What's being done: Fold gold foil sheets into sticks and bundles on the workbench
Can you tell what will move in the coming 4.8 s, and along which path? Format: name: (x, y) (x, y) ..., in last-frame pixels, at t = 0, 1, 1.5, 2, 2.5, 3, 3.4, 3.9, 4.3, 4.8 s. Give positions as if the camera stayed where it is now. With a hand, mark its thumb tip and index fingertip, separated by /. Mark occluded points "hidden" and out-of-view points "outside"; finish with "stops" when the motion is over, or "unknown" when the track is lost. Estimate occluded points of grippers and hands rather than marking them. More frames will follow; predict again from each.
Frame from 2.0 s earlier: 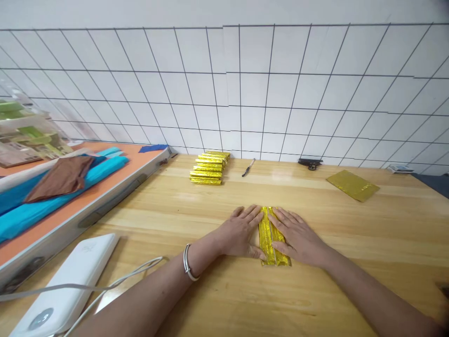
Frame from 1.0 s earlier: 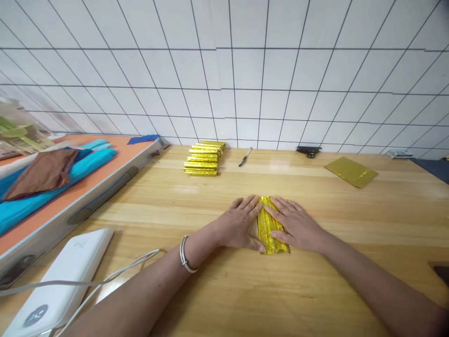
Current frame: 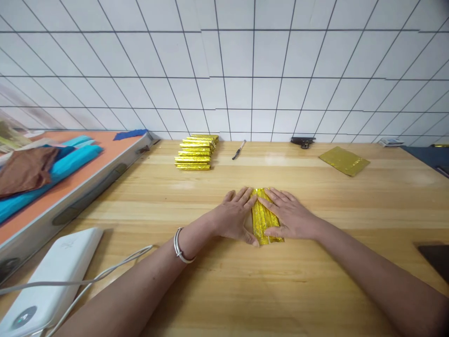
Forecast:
left hand: (256, 241)/(258, 195) (261, 236)/(258, 202) (263, 236)/(259, 218) unknown

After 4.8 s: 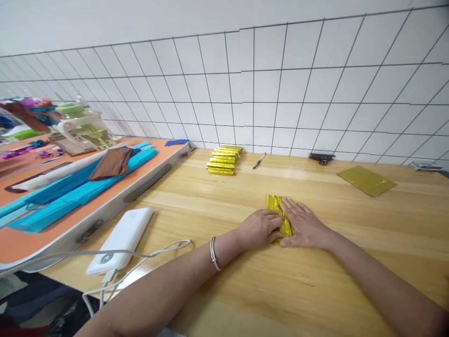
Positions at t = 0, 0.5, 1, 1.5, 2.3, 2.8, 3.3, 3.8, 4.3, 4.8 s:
folded gold foil sheet: (279, 218) (279, 220) (279, 221) (280, 219) (280, 203) (280, 202) (280, 204) (280, 205) (278, 203) (278, 202)
left hand: (284, 236)/(282, 230) (282, 239)/(288, 229) (283, 240)/(289, 229) (290, 243)/(290, 234) (287, 217)/(289, 214) (287, 250)/(290, 215) (295, 251)/(292, 223) (300, 257)/(289, 231) stops
right hand: (284, 244)/(281, 203) (284, 243)/(280, 205) (295, 251)/(288, 221) (296, 246)/(289, 220) (285, 194)/(278, 184) (276, 201)/(268, 191) (275, 203)/(268, 191) (273, 202)/(268, 188) (270, 186)/(267, 176) (280, 182)/(277, 171)

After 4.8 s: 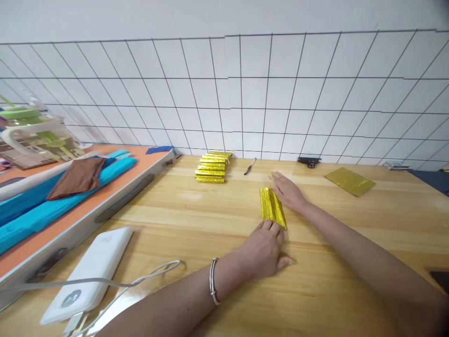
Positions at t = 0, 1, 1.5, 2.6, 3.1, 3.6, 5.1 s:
folded gold foil sheet: (272, 209) (272, 210) (271, 211) (270, 208) (271, 208) (272, 208) (272, 218)
left hand: (298, 265)/(285, 236) (298, 265)/(284, 230) (302, 266)/(284, 231) (294, 254)/(286, 229) (264, 220)/(271, 219) (269, 224)/(274, 221) (271, 213)/(273, 200)
right hand: (272, 188)/(268, 177) (261, 200)/(259, 186) (259, 192)/(256, 181) (283, 226)/(272, 216) (283, 228)/(273, 217) (282, 228)/(272, 219) (290, 233)/(279, 226)

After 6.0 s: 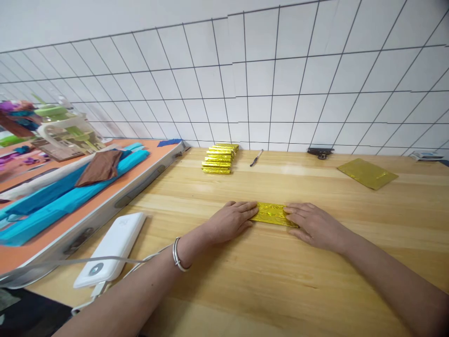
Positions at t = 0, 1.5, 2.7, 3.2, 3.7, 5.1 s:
folded gold foil sheet: (272, 214) (267, 210) (273, 212) (273, 216) (270, 212) (282, 210)
left hand: (253, 223)/(261, 210) (247, 213)/(247, 219) (270, 228)/(274, 211) (273, 216)/(276, 214) (274, 224)/(281, 207) (283, 278)/(294, 235)
right hand: (292, 232)/(286, 220) (290, 216)/(291, 221) (292, 224)/(291, 223) (283, 246)/(278, 242) (285, 257)/(279, 258) (281, 207)/(270, 199)

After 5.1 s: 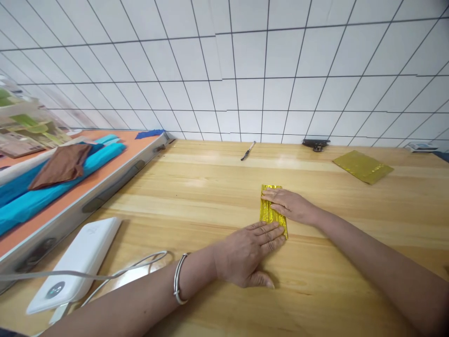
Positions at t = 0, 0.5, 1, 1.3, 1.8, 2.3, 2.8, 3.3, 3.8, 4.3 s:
folded gold foil sheet: (274, 212) (273, 214) (268, 205) (267, 205) (268, 203) (268, 205) (268, 201) stops
left hand: (274, 290)/(286, 240) (275, 288)/(287, 238) (276, 267)/(282, 229) (276, 273)/(281, 227) (275, 240)/(282, 219) (270, 259)/(278, 220) (271, 257)/(277, 219) (270, 260)/(278, 219) stops
right hand: (273, 207)/(262, 198) (265, 208)/(257, 190) (261, 199)/(254, 183) unknown

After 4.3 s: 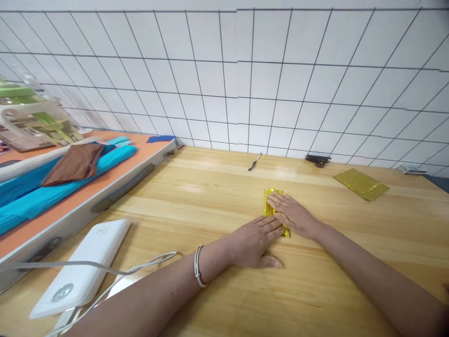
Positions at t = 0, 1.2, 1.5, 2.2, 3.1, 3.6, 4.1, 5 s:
left hand: (282, 270)/(288, 229) (292, 263)/(292, 242) (293, 265)/(292, 244) (271, 229)/(287, 226) (270, 231)/(286, 227) (265, 233)/(269, 235) (269, 233)/(265, 238) (268, 234)/(271, 232)
right hand: (277, 215)/(268, 199) (276, 218)/(267, 202) (276, 208)/(267, 195) (275, 207)/(267, 194) (298, 234)/(285, 228) (297, 233)/(286, 229) (294, 244)/(287, 230) (297, 233)/(289, 230)

